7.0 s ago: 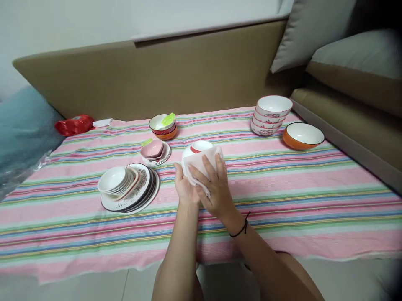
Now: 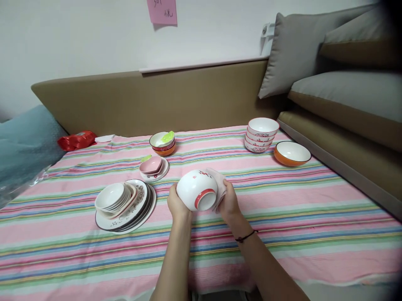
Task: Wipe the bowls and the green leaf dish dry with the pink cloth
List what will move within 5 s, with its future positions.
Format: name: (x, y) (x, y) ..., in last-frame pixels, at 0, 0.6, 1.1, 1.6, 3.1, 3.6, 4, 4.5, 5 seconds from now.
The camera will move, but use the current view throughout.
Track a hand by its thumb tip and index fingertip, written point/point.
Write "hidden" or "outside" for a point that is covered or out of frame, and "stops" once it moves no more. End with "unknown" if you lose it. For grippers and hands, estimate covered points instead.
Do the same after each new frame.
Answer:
white bowl with red floral pattern: (197, 190) (204, 194) (206, 195) (205, 193) (207, 190) (207, 200) (207, 198) (207, 195) (213, 185)
pink cloth: (218, 187) (221, 188) (220, 187) (224, 184) (229, 194) (215, 195) (223, 191) (227, 196) (230, 202)
left hand: (179, 183)/(181, 188) (184, 180)/(187, 189) (188, 180)/(189, 191) (185, 179)/(185, 189) (188, 179)/(189, 185) (197, 181)/(193, 197) (190, 180)/(189, 195) (182, 181)/(180, 197) (192, 182)/(195, 187)
right hand: (223, 178)/(212, 172) (220, 176)/(212, 175) (223, 177)/(212, 172) (226, 176)/(216, 178) (229, 175)/(221, 180) (216, 182)/(212, 191) (225, 175)/(215, 181) unknown

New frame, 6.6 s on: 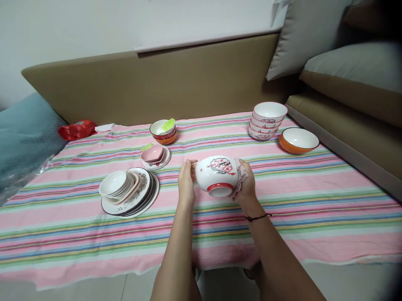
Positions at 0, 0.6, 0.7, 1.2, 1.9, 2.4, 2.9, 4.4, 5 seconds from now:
white bowl with red floral pattern: (217, 176) (204, 179) (203, 181) (208, 175) (210, 178) (209, 178) (219, 172) (221, 171) (214, 181)
pink cloth: (218, 182) (208, 174) (209, 175) (227, 185) (223, 170) (229, 177) (236, 183) hidden (236, 175)
left hand: (191, 160)/(198, 164) (193, 166)/(193, 184) (192, 165)/(194, 183) unknown

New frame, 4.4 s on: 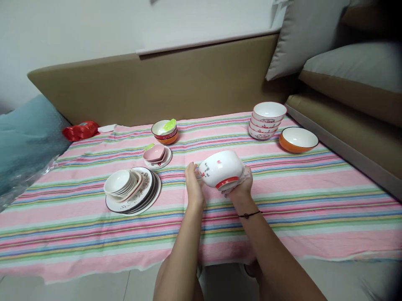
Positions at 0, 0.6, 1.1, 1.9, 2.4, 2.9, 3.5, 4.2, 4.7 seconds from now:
white bowl with red floral pattern: (221, 170) (215, 179) (218, 175) (211, 163) (215, 173) (198, 167) (200, 164) (198, 171) (205, 170)
pink cloth: hidden (236, 173) (232, 173) (226, 172) (230, 174) (212, 173) (208, 171) (206, 176) (208, 178)
left hand: (192, 164)/(199, 163) (193, 164)/(206, 158) (193, 165)/(193, 159) (193, 162)/(202, 156) (216, 171)/(209, 184) (179, 164)/(189, 159) (185, 163)/(202, 157) (178, 168)/(195, 160) (183, 164)/(194, 160)

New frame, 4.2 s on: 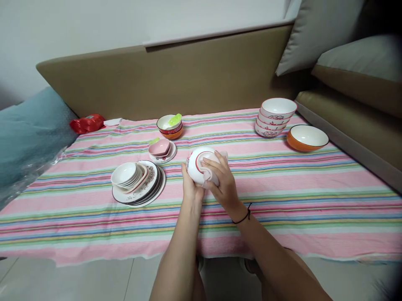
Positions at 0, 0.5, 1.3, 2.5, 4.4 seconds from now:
pink cloth: (212, 171) (214, 172) (216, 174) (213, 170) (222, 172)
left hand: (183, 162)/(200, 155) (189, 158)/(199, 155) (190, 160)/(198, 161) (188, 161)/(200, 153) (194, 155)/(199, 162)

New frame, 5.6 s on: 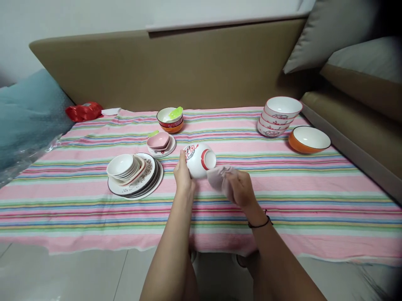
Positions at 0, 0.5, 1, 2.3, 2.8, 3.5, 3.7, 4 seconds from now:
white bowl with red floral pattern: (199, 161) (211, 158) (214, 172) stops
pink cloth: (222, 180) (249, 161) (243, 159) (217, 152) (224, 165) (240, 155) (243, 150) (218, 178)
left hand: (183, 149)/(189, 151) (230, 169)/(219, 175) (227, 160)/(229, 159) (214, 154)/(208, 146) (217, 159)/(214, 153) (199, 155)/(194, 154) (203, 170)/(197, 167) (205, 165)/(206, 168)
right hand: (226, 171)/(225, 182) (266, 148)/(252, 146) (246, 155)/(242, 150) (235, 154)/(224, 148) (231, 161)/(226, 159) (246, 151)/(248, 145) (240, 157)/(240, 145) (212, 185)/(211, 185)

